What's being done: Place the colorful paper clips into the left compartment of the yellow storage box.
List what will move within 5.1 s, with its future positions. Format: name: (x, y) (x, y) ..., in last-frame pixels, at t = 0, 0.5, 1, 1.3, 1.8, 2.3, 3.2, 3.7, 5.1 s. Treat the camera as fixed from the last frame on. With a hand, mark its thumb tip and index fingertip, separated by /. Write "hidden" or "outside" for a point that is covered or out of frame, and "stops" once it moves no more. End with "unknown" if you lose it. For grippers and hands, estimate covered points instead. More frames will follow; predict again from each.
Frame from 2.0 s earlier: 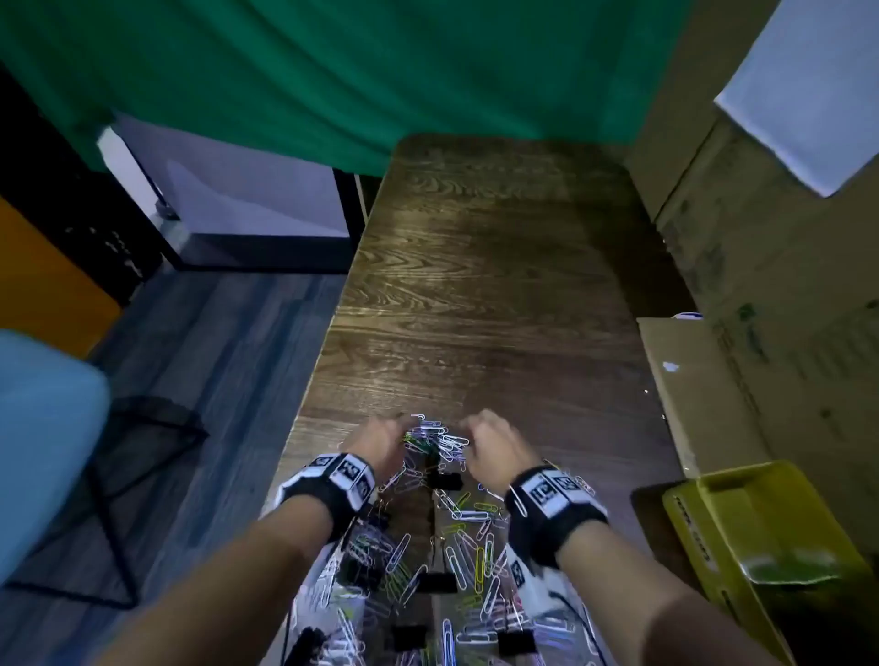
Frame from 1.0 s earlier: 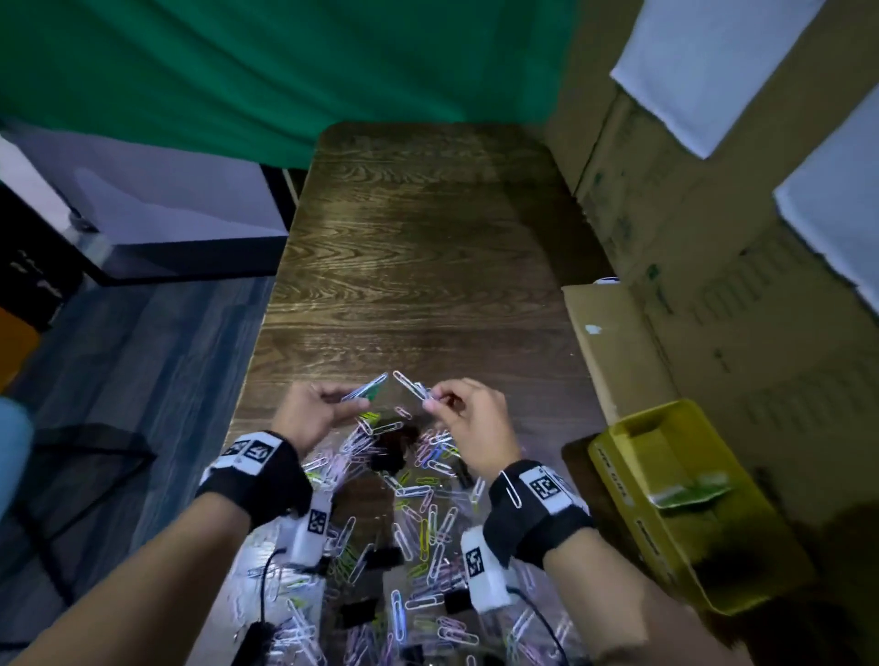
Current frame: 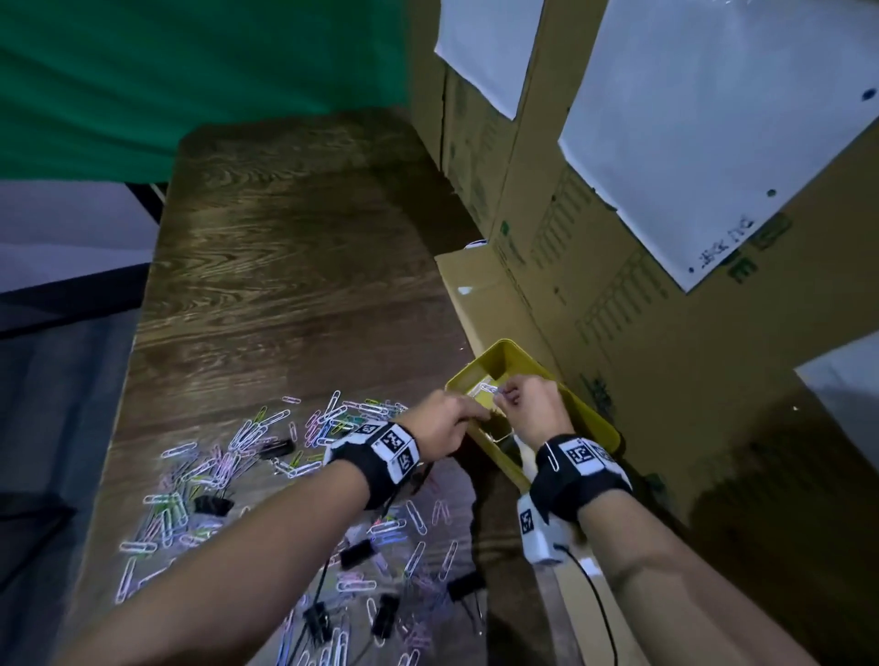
black binder clip: (466, 586) (457, 573) (503, 572) (515, 565) stops
bunch of colorful paper clips: hidden hidden hidden hidden (417, 646) (414, 630) (406, 593) (410, 598) (501, 379)
left hand: (459, 422)/(487, 417) outside/(416, 608) (339, 590)/(354, 565) (377, 627)/(379, 612) (417, 665)/(414, 605) (400, 648)/(415, 592) (367, 609)/(389, 575) (379, 598)/(396, 568) (496, 390)/(499, 395)
right hand: (494, 397)/(499, 395) (443, 613)/(452, 569) (510, 577)/(495, 547) (437, 650)/(430, 549) outside/(426, 586) (434, 633)/(427, 604) (461, 603)/(419, 561) (453, 599)/(422, 572) (520, 388)/(517, 385)

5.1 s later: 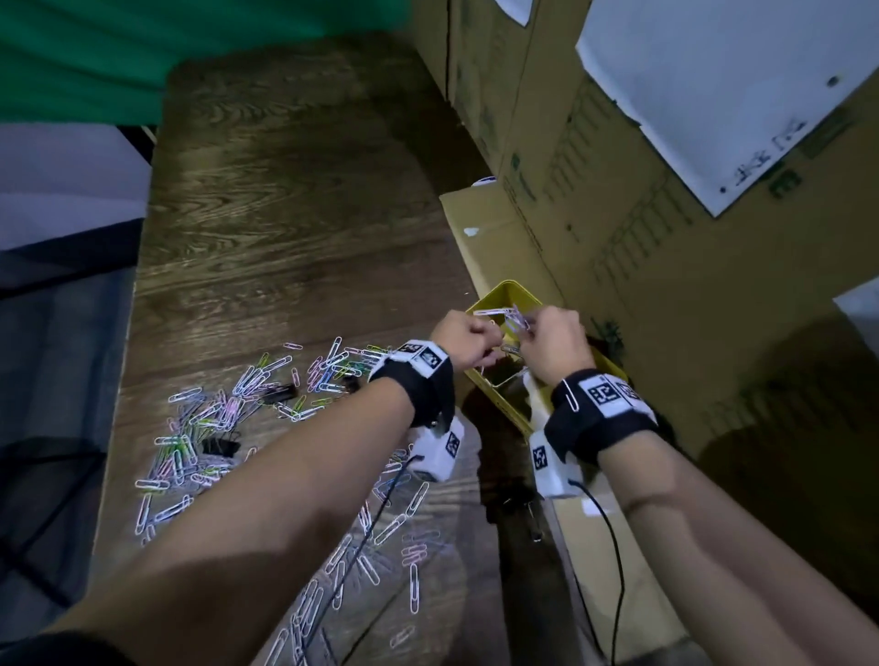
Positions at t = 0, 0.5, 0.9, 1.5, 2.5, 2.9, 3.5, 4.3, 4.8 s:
bunch of colorful paper clips: (505, 323) (481, 349) (481, 349) (481, 349) (481, 349) (481, 349) hidden hidden hidden
bunch of colorful paper clips: hidden hidden hidden hidden (384, 509) (371, 440) (501, 353) hidden hidden
bunch of white and pink paper clips: hidden hidden hidden hidden (426, 518) (448, 464) (525, 311) hidden hidden
left hand: (499, 334)/(502, 339) (409, 459)/(440, 442) (385, 525)/(429, 480) (416, 543)/(417, 472) (377, 509)/(379, 506) (379, 435)/(377, 425) (485, 347)/(509, 333) (320, 577)/(331, 587) outside
right hand: (524, 331)/(522, 329) (453, 375)/(446, 361) (438, 481)/(429, 432) (408, 592)/(435, 480) (425, 528)/(428, 513) (448, 481)/(452, 468) (519, 321)/(530, 312) (405, 458)/(400, 450) (382, 665)/(384, 658)

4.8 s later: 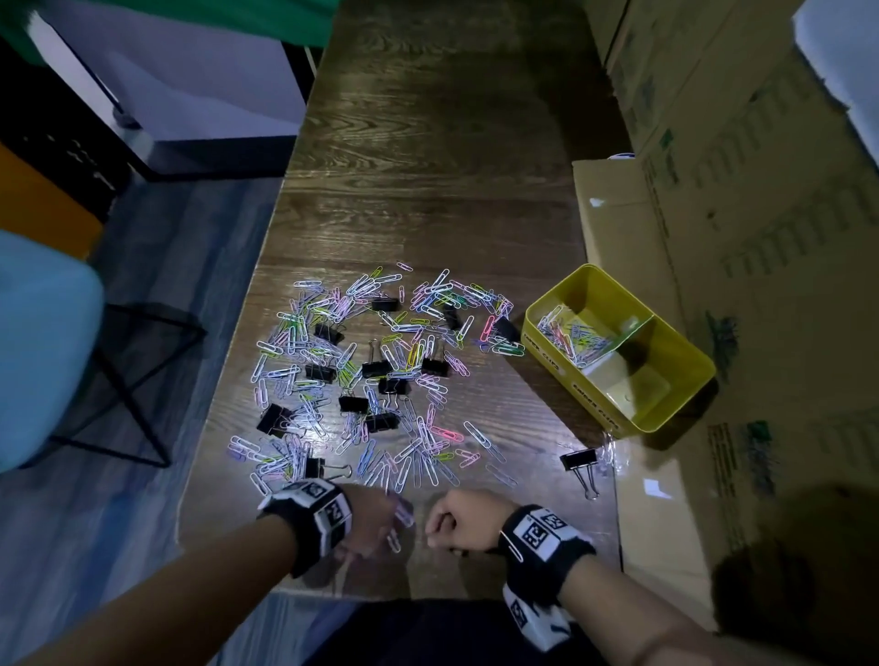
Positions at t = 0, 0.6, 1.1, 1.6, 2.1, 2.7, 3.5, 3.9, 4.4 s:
bunch of colorful paper clips: hidden (438, 465) (438, 447) (439, 445) (435, 452) (496, 343) hidden hidden hidden
bunch of mostly white paper clips: hidden hidden (462, 448) (471, 447) (479, 426) (555, 363) (581, 319) hidden hidden
left hand: (377, 538)/(380, 540) (428, 489)/(448, 446) (426, 449)/(437, 437) (424, 454)/(430, 455) (416, 469)/(428, 464) (492, 350)/(498, 339) (533, 334)/(540, 334) (367, 492)/(372, 496) (448, 458)/(454, 420)
right hand: (430, 546)/(431, 543) (431, 501)/(463, 429) (472, 464)/(461, 459) (472, 457)/(474, 438) (480, 435)/(486, 417) (553, 375)/(563, 355) (577, 326)/(586, 311) (492, 400)/(496, 397) (441, 484)/(473, 415)

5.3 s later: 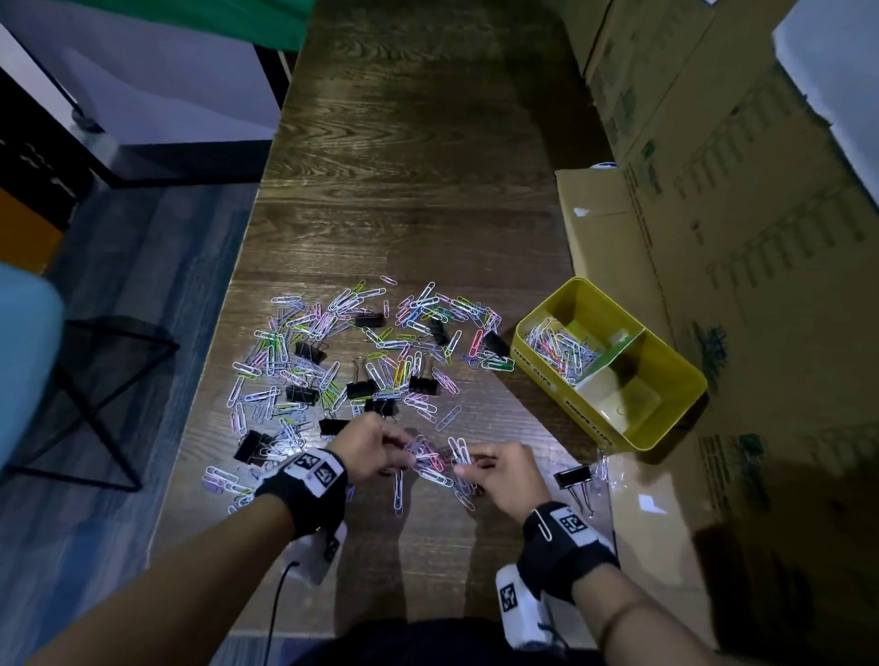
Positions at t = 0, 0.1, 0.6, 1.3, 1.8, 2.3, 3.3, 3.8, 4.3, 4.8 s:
bunch of colorful paper clips: (423, 455) (420, 444) (562, 307) hidden hidden hidden hidden hidden hidden hidden
bunch of mostly white paper clips: (460, 457) (467, 447) (559, 371) (542, 340) hidden hidden hidden hidden hidden hidden
bunch of colorful paper clips: hidden hidden hidden hidden hidden hidden (277, 503) (362, 485) (350, 490) (350, 490)
left hand: (417, 463)/(422, 457) (417, 454)/(419, 451) (554, 326)/(555, 320) (525, 392)/(545, 382) (281, 491)/(287, 476) (300, 494)/(313, 459) (254, 497)/(242, 456) (356, 512)/(356, 471) (241, 591)/(227, 597) (234, 488)/(221, 473)
right hand: (454, 472)/(458, 453) (460, 461)/(462, 444) (547, 382)/(557, 357) (545, 351)/(550, 335) (406, 405)/(402, 403) (361, 447)/(358, 438) (360, 466)/(369, 450) (345, 526)/(388, 456) (362, 538)/(422, 488) (340, 550)/(403, 459)

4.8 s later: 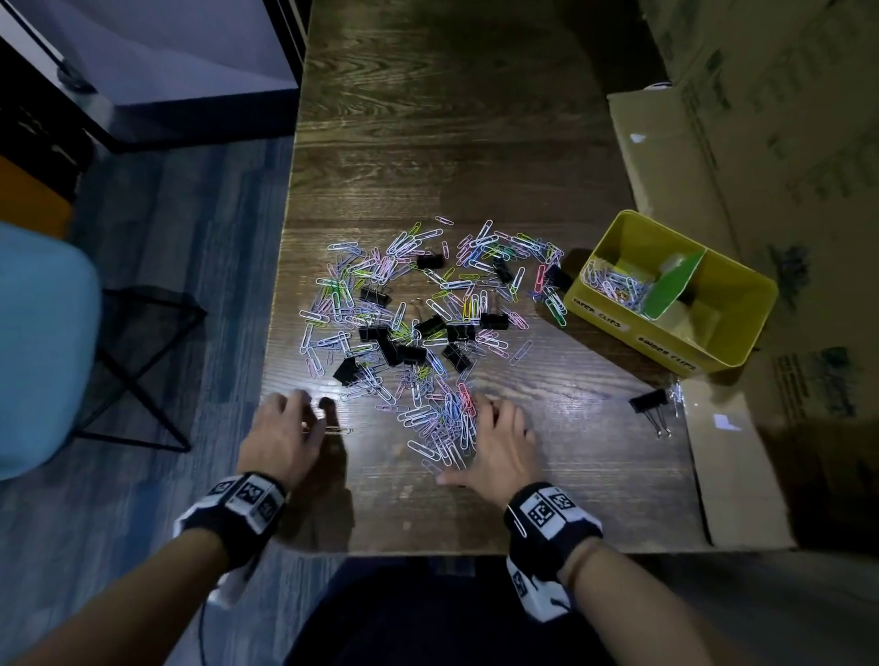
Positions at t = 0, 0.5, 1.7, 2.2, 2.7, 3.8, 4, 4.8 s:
bunch of colorful paper clips: (434, 423) (452, 415) (497, 344) (633, 278) hidden hidden hidden hidden
bunch of red and white paper clips: (464, 406) (468, 411) (531, 377) (670, 244) (625, 269) hidden hidden hidden
bunch of colorful paper clips: hidden hidden (458, 412) (458, 412) (458, 412) (449, 424) (449, 420) (509, 319)
bunch of blue and pink paper clips: hidden hidden hidden hidden hidden (462, 426) (465, 420) (569, 359)
left hand: (323, 426)/(309, 413) (459, 432)/(443, 398) (488, 350)/(494, 333) (644, 274)/(645, 270) (509, 309)/(519, 309) (449, 435)/(454, 419) (450, 421)/(456, 409) (502, 338)/(508, 325)
right hand: (434, 476)/(482, 393) (462, 446)/(475, 386) (534, 402)/(535, 381) (669, 269)/(676, 252) (621, 276)/(625, 271) (472, 430)/(462, 406) (479, 420)/(468, 416) (560, 368)/(563, 348)

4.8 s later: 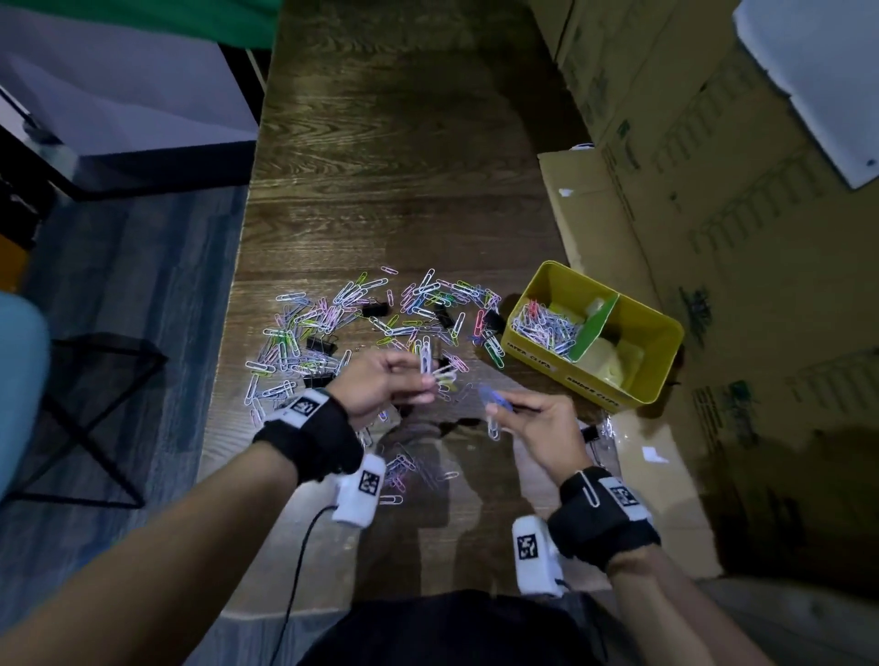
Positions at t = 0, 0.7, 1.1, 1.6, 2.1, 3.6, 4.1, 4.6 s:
bunch of colorful paper clips: (434, 368) (549, 313) hidden hidden hidden hidden hidden hidden
bunch of blue and pink paper clips: (494, 404) (570, 285) (538, 308) hidden hidden hidden hidden hidden
bunch of colorful paper clips: (401, 474) (401, 474) (401, 474) (401, 474) (399, 468) (401, 464) (399, 452) (384, 436)
bunch of pink and purple paper clips: hidden hidden hidden hidden hidden hidden (416, 459) (440, 438)
left hand: (429, 386)/(434, 374) (544, 305)/(548, 310) (456, 346)/(454, 353) (359, 530)/(350, 529) (338, 480)/(338, 446) (383, 463)/(398, 439) (390, 451)/(389, 450) (379, 439)/(375, 445)
right hand: (487, 412)/(489, 393) (563, 293)/(570, 283) (535, 315)/(538, 298) (447, 502)/(454, 495) (395, 511)/(412, 431) (431, 468)/(422, 459) (425, 467)/(426, 470) (446, 447)/(444, 425)

